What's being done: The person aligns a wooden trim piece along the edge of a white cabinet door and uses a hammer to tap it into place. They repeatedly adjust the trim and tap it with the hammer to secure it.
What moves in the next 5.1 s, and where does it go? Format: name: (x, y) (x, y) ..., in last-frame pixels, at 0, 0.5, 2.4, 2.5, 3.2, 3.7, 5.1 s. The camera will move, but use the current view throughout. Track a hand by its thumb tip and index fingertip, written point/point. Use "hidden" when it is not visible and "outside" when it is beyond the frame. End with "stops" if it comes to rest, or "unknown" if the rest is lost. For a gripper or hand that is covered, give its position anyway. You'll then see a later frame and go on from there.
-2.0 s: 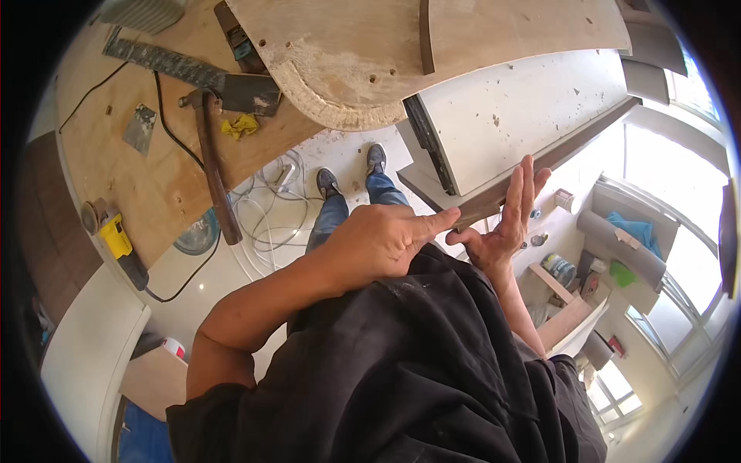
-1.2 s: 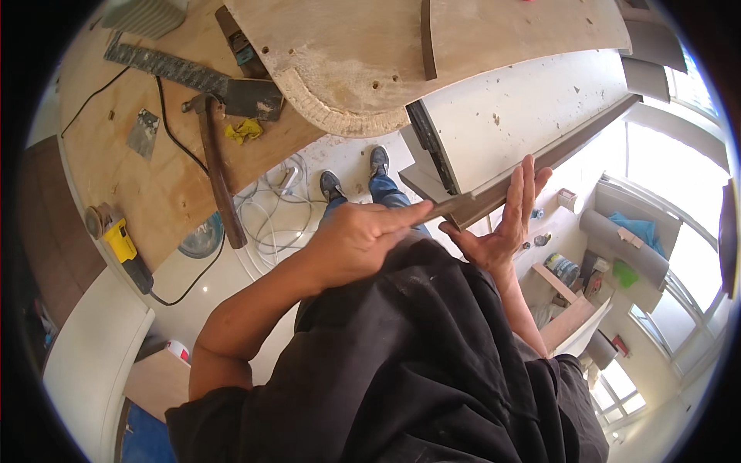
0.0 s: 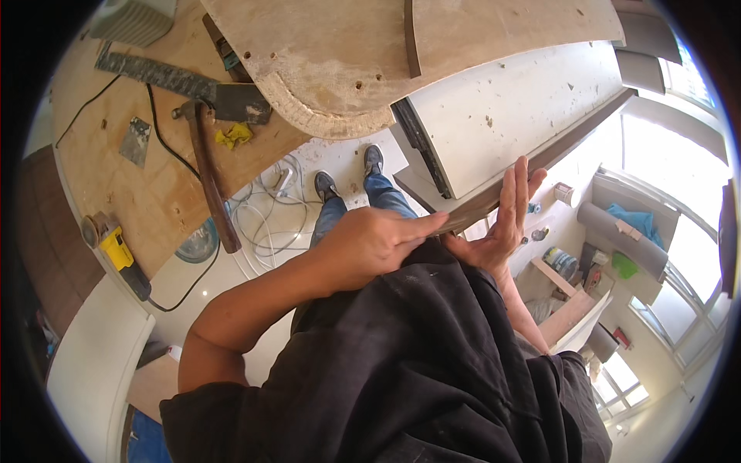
metal file with green and black handle: (454, 218) (460, 210) (419, 202) (423, 201) (432, 210) (440, 206) (456, 197)
left hand: (420, 243)/(440, 218) (428, 234)/(449, 207) (370, 240)/(403, 203) (370, 241)/(403, 205) (369, 249)/(418, 206) (376, 245)/(426, 202) (382, 239)/(427, 201)
right hand: (437, 221)/(510, 167) (437, 214)/(510, 166) (513, 140)/(517, 131) (513, 141)/(518, 132) (507, 142)/(532, 130) (507, 145)/(531, 132) (510, 150)/(535, 136)

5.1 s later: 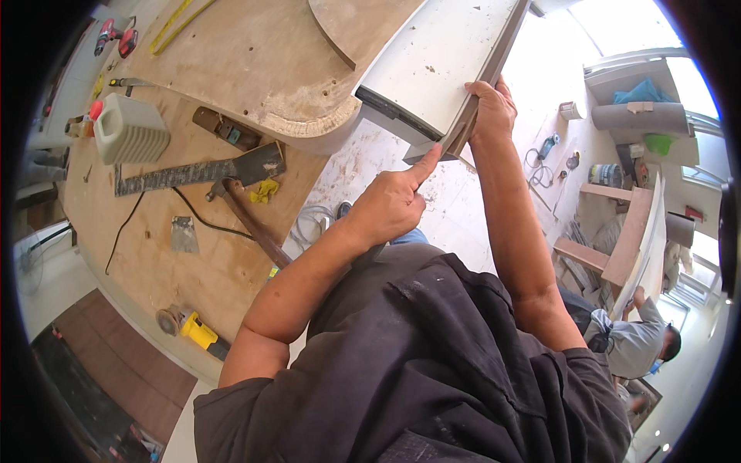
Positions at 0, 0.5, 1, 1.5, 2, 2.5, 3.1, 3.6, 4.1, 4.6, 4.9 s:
metal file with green and black handle: (448, 139) (445, 151) (390, 148) (405, 149) (437, 173) (438, 166) (441, 166) (432, 162) (410, 159) (194, 236) (216, 253)
left hand: (411, 202)/(430, 157) (412, 206)/(430, 156) (391, 194)/(390, 148) (400, 190)/(402, 141) (419, 205)/(429, 173) (423, 199)/(430, 167) (425, 199)/(431, 170) (417, 199)/(423, 171) (389, 201)/(385, 165) (202, 235)/(194, 237) (242, 199)/(232, 209)
right hand: (468, 83)/(482, 63) (468, 84)/(482, 65) (462, 101)/(466, 86) (435, 165)/(482, 110) (437, 159)/(451, 113) (428, 157)/(448, 97) (428, 158)/(454, 98) (439, 162)/(446, 108) (444, 165)/(446, 129) (461, 149)/(478, 88) (463, 168)/(452, 130)

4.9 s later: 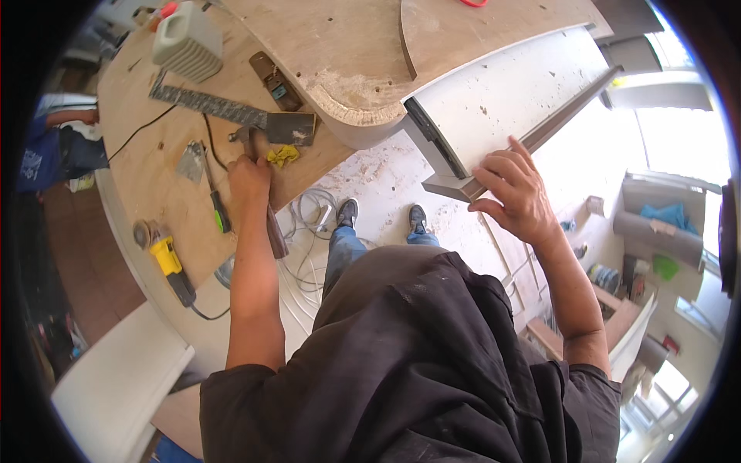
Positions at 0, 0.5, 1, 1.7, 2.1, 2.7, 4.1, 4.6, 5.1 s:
claw hammer with wooden handle: (259, 191) (402, 257) (458, 252) (468, 260) (467, 262) (447, 252) (429, 246) (457, 250) (443, 263)
left hand: (258, 155)/(246, 160) (374, 216)/(372, 219) (437, 210)/(435, 220) (429, 205)/(428, 213) (434, 206)/(435, 217) (429, 205)/(428, 215) (419, 200)/(418, 208) (430, 197)/(428, 206) (393, 200)/(393, 212)
right hand: (470, 213)/(475, 174) (459, 201)/(461, 182) (456, 193)/(460, 180) (455, 194)/(459, 182) (455, 192)/(456, 179) (455, 193)/(457, 178) (451, 188)/(453, 169) (456, 189)/(455, 172) (454, 196)/(454, 177)

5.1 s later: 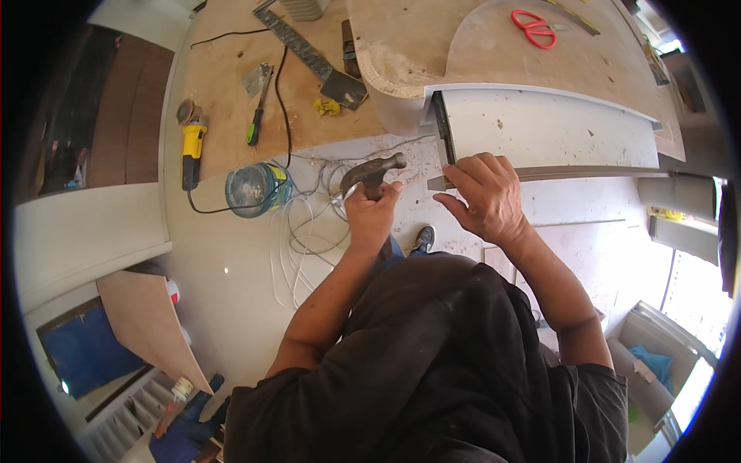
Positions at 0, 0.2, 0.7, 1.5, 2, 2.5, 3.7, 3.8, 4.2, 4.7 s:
metal file with green and black handle: (259, 108) (259, 108) (259, 108) (259, 108) (259, 108) (259, 108) (259, 108) (259, 108) (259, 108) (257, 85)
claw hammer with wooden handle: (375, 206) (380, 213) (401, 218) (295, 117) (284, 95) stops
left hand: (396, 186)/(391, 197) (408, 194)/(403, 202) (433, 202)/(428, 212) (297, 102)/(291, 100) (332, 95)/(333, 85) (348, 50)/(349, 39) (293, 75)/(290, 70) (314, 83)/(311, 71) (315, 84)/(312, 72) (258, 97)/(257, 97)
right hand: (444, 198)/(449, 178) (446, 196)/(447, 179) (455, 192)/(450, 177) (442, 207)/(445, 187) (443, 215)/(456, 193) (438, 214)/(461, 192) (480, 204)/(471, 192) (478, 200)/(470, 187) (487, 200)/(472, 180) (481, 190)/(467, 180)

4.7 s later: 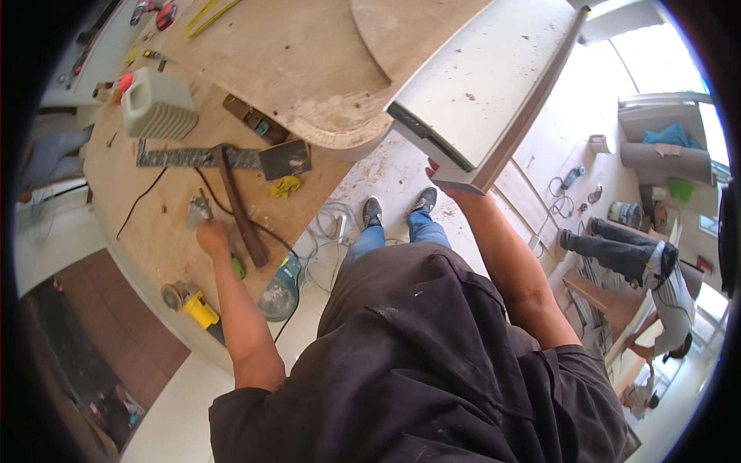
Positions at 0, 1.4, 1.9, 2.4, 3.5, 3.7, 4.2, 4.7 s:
metal file with green and black handle: (208, 208) (473, 194) (478, 199) (482, 177) (481, 183) (477, 190) (482, 184) (469, 196)
left hand: (217, 217)/(216, 217) (448, 217)/(470, 186) (448, 224)/(470, 192) (455, 206)/(472, 177) (452, 213)/(465, 188) (450, 215)/(463, 191) (452, 209)/(466, 186) (448, 215)/(463, 190)

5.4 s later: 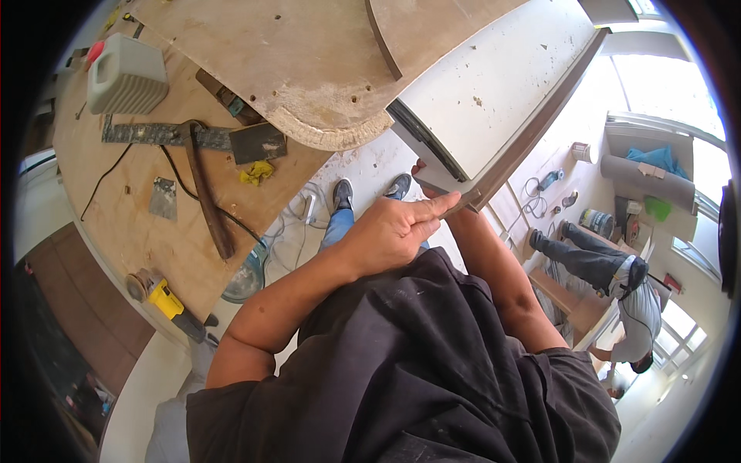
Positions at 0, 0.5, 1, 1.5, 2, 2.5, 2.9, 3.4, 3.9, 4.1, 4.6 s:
left hand: (432, 223)/(450, 196) (430, 228)/(453, 198) (427, 229)/(451, 200) (432, 224)/(455, 194) (424, 223)/(445, 191) (435, 225)/(461, 194) (433, 225)/(457, 193) (437, 225)/(465, 192) stops
right hand: (456, 145)/(438, 142) (452, 144)/(435, 142) (448, 150)/(432, 146) (445, 147)/(434, 144) (435, 152)/(426, 145) (426, 157)/(422, 150) (430, 155)/(428, 144) (433, 153)/(430, 144) (430, 154)/(428, 148) (446, 146)/(434, 142) (444, 147)/(431, 144)

